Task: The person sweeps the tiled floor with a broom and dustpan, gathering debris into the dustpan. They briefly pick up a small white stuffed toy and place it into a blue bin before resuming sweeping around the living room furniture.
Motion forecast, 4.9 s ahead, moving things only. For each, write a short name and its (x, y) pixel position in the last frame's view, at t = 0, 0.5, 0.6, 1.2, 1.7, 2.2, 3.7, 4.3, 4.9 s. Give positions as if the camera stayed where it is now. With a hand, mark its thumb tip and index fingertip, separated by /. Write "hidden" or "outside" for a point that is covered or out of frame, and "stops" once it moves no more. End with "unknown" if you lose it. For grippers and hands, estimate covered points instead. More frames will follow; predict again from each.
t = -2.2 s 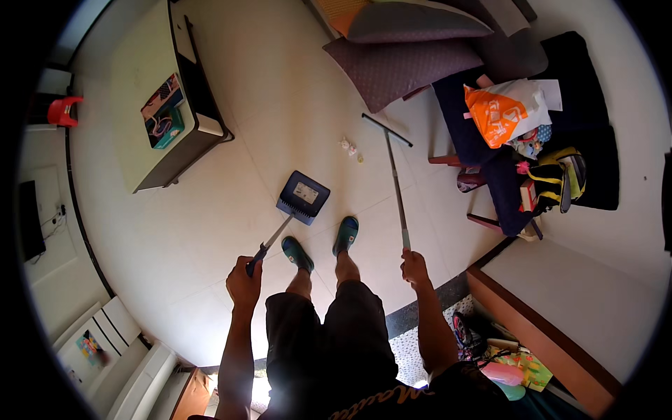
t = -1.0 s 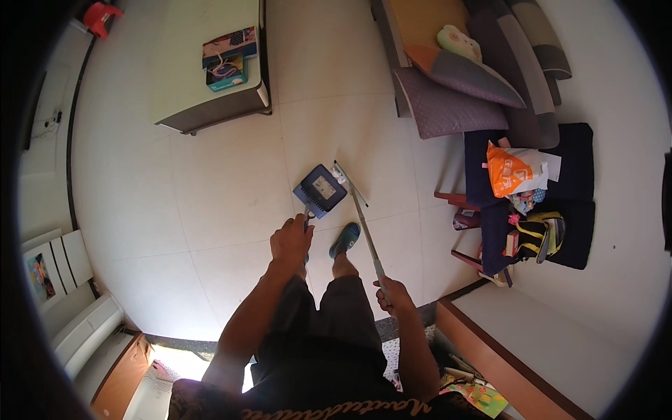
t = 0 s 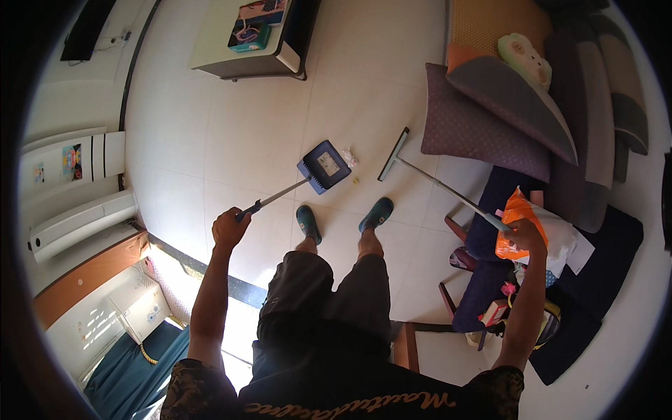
small white stuffed toy: (350, 159) (350, 159) (350, 159) (351, 156) (320, 161) (260, 199) (166, 293) (162, 294) (122, 242)
left hand: (249, 216)/(241, 217) (231, 222)/(225, 218) (215, 226)/(215, 221) (244, 237)/(247, 234) (278, 240)/(279, 237) (271, 228)/(265, 219) (182, 306)/(183, 298) (164, 291)/(169, 286) (129, 237)/(135, 235)
right hand: (507, 234)/(509, 233) (435, 209)/(442, 201) (396, 208)/(403, 199) (353, 167)/(360, 159) (329, 173)/(326, 171) (280, 211)/(278, 201) (184, 298)/(184, 290) (174, 291)/(175, 279) (128, 222)/(135, 216)

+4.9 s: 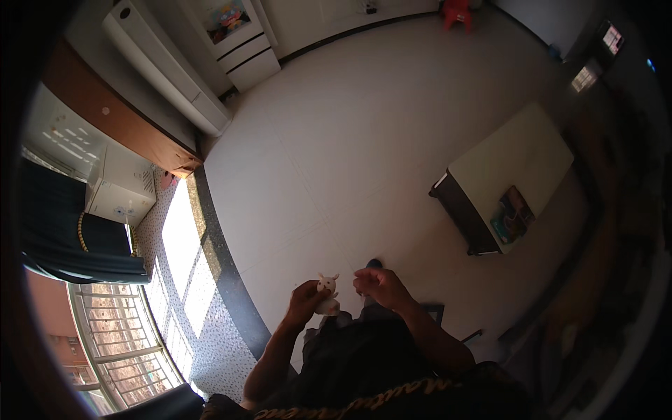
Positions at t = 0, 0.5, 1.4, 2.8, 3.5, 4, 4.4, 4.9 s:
small white stuffed toy: (328, 294) (341, 143) (437, 35) (530, 23) (555, 38) (562, 33) (566, 37) (565, 44)
left hand: (328, 288)/(329, 285) (341, 138)/(343, 143) (428, 32)/(428, 34) (509, 21)/(507, 22) (545, 24)/(544, 26) (547, 27)/(546, 29) (556, 23)/(555, 24) (559, 31)/(557, 31)
right hand: (357, 283)/(356, 276) (362, 142)/(361, 143) (443, 31)/(443, 35) (533, 23)/(533, 25) (558, 40)/(559, 41) (563, 33)/(563, 34) (568, 38)/(569, 39) (566, 45)/(566, 45)

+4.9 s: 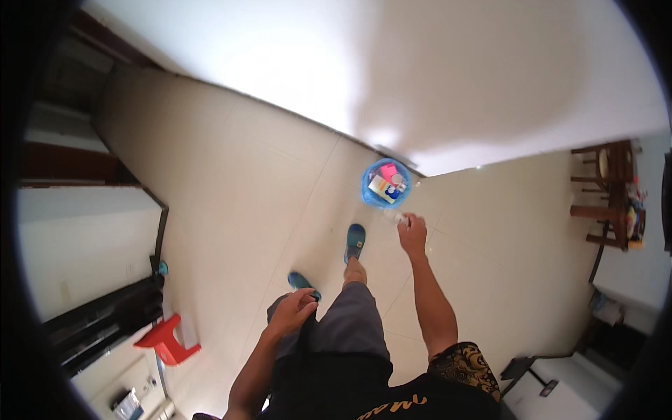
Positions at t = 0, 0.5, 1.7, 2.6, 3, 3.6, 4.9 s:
small white stuffed toy: (396, 216) (393, 173) hidden hidden hidden hidden hidden
left hand: (314, 305)/(310, 292) (312, 297)/(306, 290) (316, 344)/(319, 331) outside outside outside outside
right hand: (404, 223)/(405, 216) (389, 193)/(391, 180) (320, 383)/(324, 377) outside outside outside outside

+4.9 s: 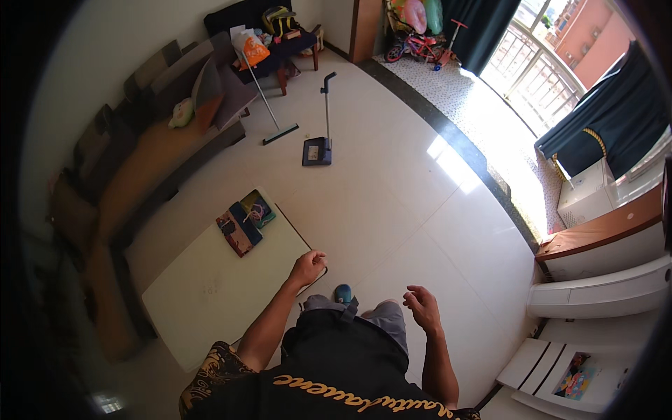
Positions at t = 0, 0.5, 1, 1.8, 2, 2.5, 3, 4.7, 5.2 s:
blue long-handled dustpan: (317, 151) (317, 151) (317, 151) (314, 150) (313, 150) (310, 156) (312, 141) (312, 67) (304, 90)
small yellow scrap: (308, 135) (308, 135) (308, 135) (308, 135) (308, 135) (312, 135) (305, 86) (303, 36) (293, 53)
left hand: (323, 262)/(322, 257) (348, 162)/(341, 158) (333, 95)/(321, 99) (337, 92)/(326, 103) (337, 89)/(331, 101) (332, 97)/(332, 107) (326, 84)/(322, 88) (309, 19)/(303, 22) (316, 29)/(307, 35)
right hand: (408, 294)/(408, 288) (424, 154)/(422, 157) (371, 82)/(370, 85) (320, 113)/(320, 115) (316, 130)/(316, 130) (313, 136)/(315, 135) (305, 88)/(306, 90) (303, 36)/(302, 40) (293, 53)/(292, 57)

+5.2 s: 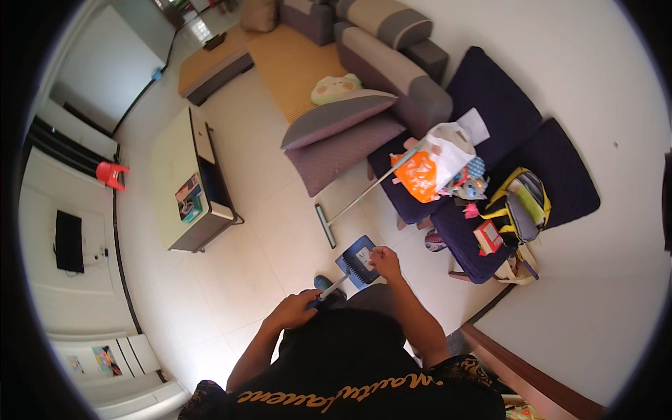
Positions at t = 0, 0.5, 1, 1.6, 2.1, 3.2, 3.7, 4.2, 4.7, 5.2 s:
blue long-handled dustpan: (359, 262) (268, 254) (269, 249) (273, 231) (243, 245) (206, 240) (217, 239) stops
squeegee broom with metal handle: (368, 190) (368, 190) (364, 200) (359, 203) (304, 212) (266, 149) (269, 173) (262, 129) (251, 166) (254, 136)
left hand: (315, 312)/(320, 292) (265, 309)/(264, 299) (261, 311)/(254, 309) (274, 292)/(269, 296) (257, 298)/(255, 302) (201, 276)/(203, 279) (204, 281)/(203, 284) stops
right hand: (370, 254)/(373, 251) (383, 219)/(387, 215) (414, 167)/(414, 162) (394, 179)/(397, 175) (335, 207)/(345, 210) (259, 152)/(266, 151) (265, 175)/(273, 173) (258, 136)/(264, 132) (237, 183)/(239, 188) (250, 150)/(251, 154)

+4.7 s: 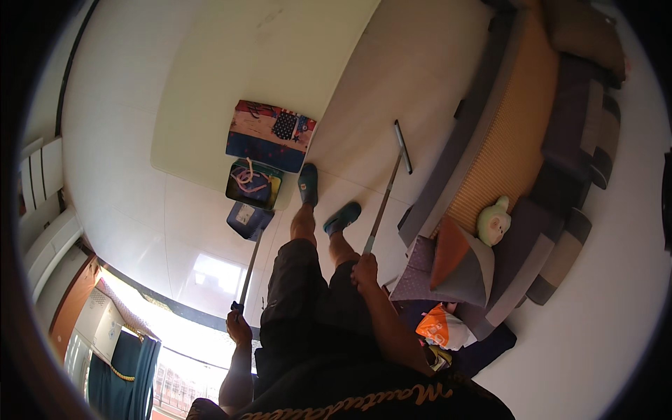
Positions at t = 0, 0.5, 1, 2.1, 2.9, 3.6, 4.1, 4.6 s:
blue long-handled dustpan: (250, 219) (249, 220) (248, 221) (251, 221) (253, 219) (288, 220) hidden hidden
squeegee broom with metal handle: (384, 202) (424, 165) (397, 195) (391, 208) (443, 145) (472, 133) (509, 29) outside
left hand: (240, 316)/(237, 310) (239, 320)/(235, 314) (236, 326)/(233, 320) (237, 316)/(234, 310) (240, 310)/(225, 311) (330, 192)/(324, 188) (417, 44)/(410, 38) outside
right hand: (365, 252)/(360, 257) (412, 214)/(406, 216) (362, 224)/(353, 225) (375, 256)/(364, 267) (436, 186)/(427, 200) (475, 186)/(469, 196) (524, 65)/(514, 65) outside

